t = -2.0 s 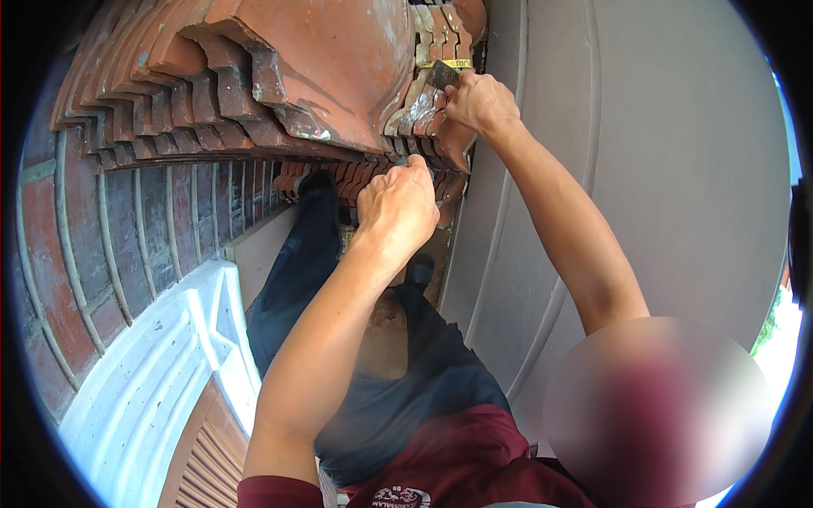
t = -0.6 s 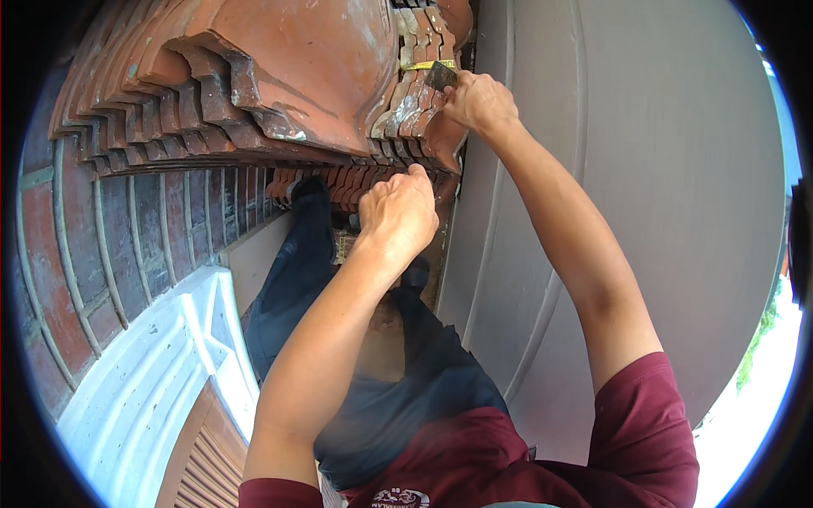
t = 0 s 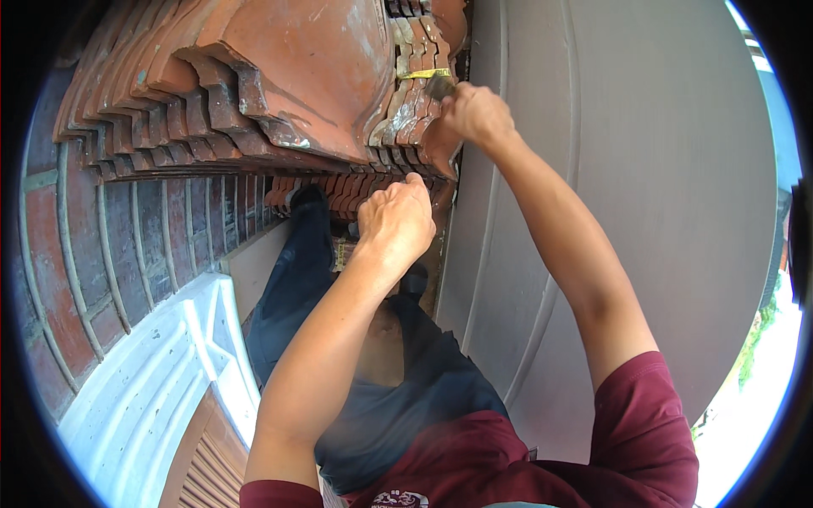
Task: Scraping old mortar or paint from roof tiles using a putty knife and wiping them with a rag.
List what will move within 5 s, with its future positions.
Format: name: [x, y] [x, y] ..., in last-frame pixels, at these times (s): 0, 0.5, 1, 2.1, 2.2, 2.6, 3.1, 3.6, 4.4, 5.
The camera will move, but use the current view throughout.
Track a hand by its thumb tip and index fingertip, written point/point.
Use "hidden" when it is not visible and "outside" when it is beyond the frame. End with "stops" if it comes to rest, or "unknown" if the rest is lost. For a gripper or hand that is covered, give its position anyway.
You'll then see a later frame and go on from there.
putty knife with blue handle: [455, 98] [443, 118] [430, 135] [420, 156] [432, 143] [431, 144] [430, 153] [470, 325] [478, 342] [474, 346]
dark blue-grey rag: hidden hidden [400, 184] hidden hidden hidden [403, 178] [414, 85] [414, 103] [411, 100]
left hand: [415, 204]/[405, 198] [416, 211]/[407, 201] [411, 213]/[405, 200] [414, 219]/[407, 205] [412, 219]/[406, 205] [412, 217]/[405, 204] [402, 181]/[387, 177] [426, 98]/[422, 80] [410, 135]/[409, 108] [415, 125]/[407, 99]
right hand: [446, 102]/[460, 101] [439, 120]/[454, 115] [426, 136]/[440, 136] [414, 145]/[425, 148] [418, 142]/[429, 144] [419, 137]/[431, 141] [431, 149]/[442, 150] [462, 311]/[468, 317] [474, 324]/[475, 334] [470, 328]/[468, 335]

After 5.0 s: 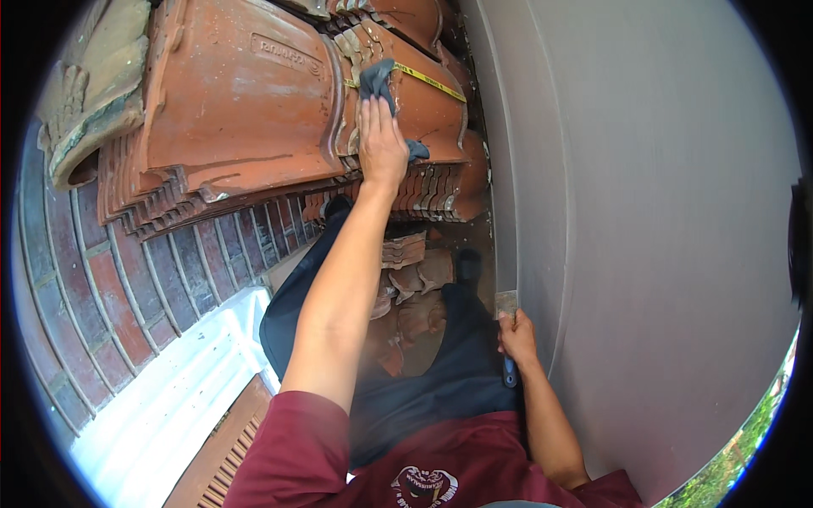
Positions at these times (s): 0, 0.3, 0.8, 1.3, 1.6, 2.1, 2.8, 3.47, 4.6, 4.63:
putty knife with blue handle: [508, 330] [503, 321] [504, 329] [502, 311] [471, 213] [398, 165] [391, 167] [394, 144] [387, 140] [386, 141]
dark blue-grey rag: [382, 102] [388, 166] [425, 132] [401, 220] [390, 192] [376, 199] [370, 206] [371, 203] [360, 206] [359, 206]
left hand: [393, 123]/[379, 101] [383, 175]/[379, 157] [423, 141]/[418, 127] [372, 190]/[381, 183] [381, 176]/[377, 176] [376, 179]/[369, 160] [363, 180]/[360, 172] [378, 158]/[374, 151] [387, 149]/[378, 128] [388, 150]/[379, 129]
right hand: [501, 312]/[502, 319] [497, 303]/[498, 310] [495, 317]/[496, 319] [496, 292]/[496, 293] [463, 204]/[459, 207] [390, 177]/[403, 150] [380, 174]/[395, 150] [383, 154]/[398, 136] [375, 151]/[391, 128] [375, 149]/[391, 128]

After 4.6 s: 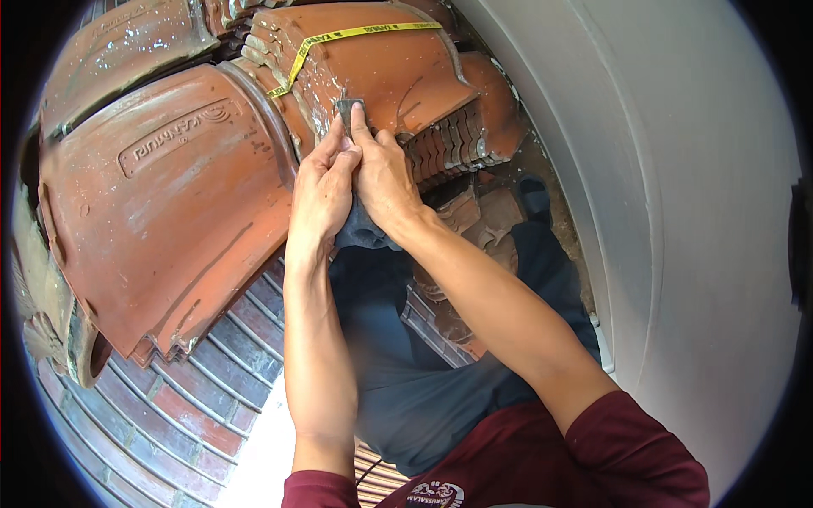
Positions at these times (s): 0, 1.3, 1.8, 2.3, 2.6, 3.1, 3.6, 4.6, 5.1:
putty knife with blue handle: [357, 130] [370, 99] [369, 98] [370, 101] [372, 90] [524, 224] [561, 255] [347, 49] [331, 39]
dark blue-grey rag: [362, 226] [374, 196] [314, 124] [333, 130] [304, 76] [360, 64] [337, 101] [322, 73] [329, 75]
left hand: [357, 147]/[341, 121] [359, 150]/[324, 106] [298, 118]/[290, 100] [309, 117]/[287, 85] [335, 91]/[297, 64] [380, 93]/[378, 69] [353, 156]/[354, 114] [378, 91]/[323, 53] [390, 101]/[342, 57]
right hand: [348, 149]/[356, 110] [371, 115]/[370, 87] [367, 111]/[369, 81] [371, 112]/[374, 86] [368, 98]/[374, 75] [516, 211]/[520, 177] [549, 237]/[555, 207] [310, 32]/[321, 38] [300, 29]/[317, 39]

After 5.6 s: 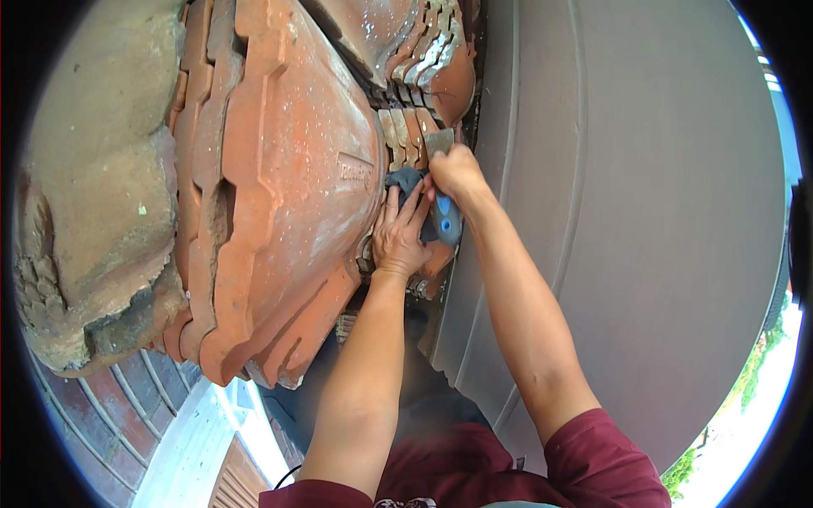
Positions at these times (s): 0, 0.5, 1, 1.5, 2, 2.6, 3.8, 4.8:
putty knife with blue handle: [443, 185] [447, 168] [451, 188] [447, 188] [448, 189] [450, 193] [443, 199] [452, 202]
right hand: [435, 152]/[431, 171] [434, 147]/[429, 157] [446, 158]/[433, 159] [438, 155]/[437, 157] [440, 159]/[437, 166] [446, 162]/[445, 162] [435, 169]/[433, 166] [441, 172]/[436, 177]

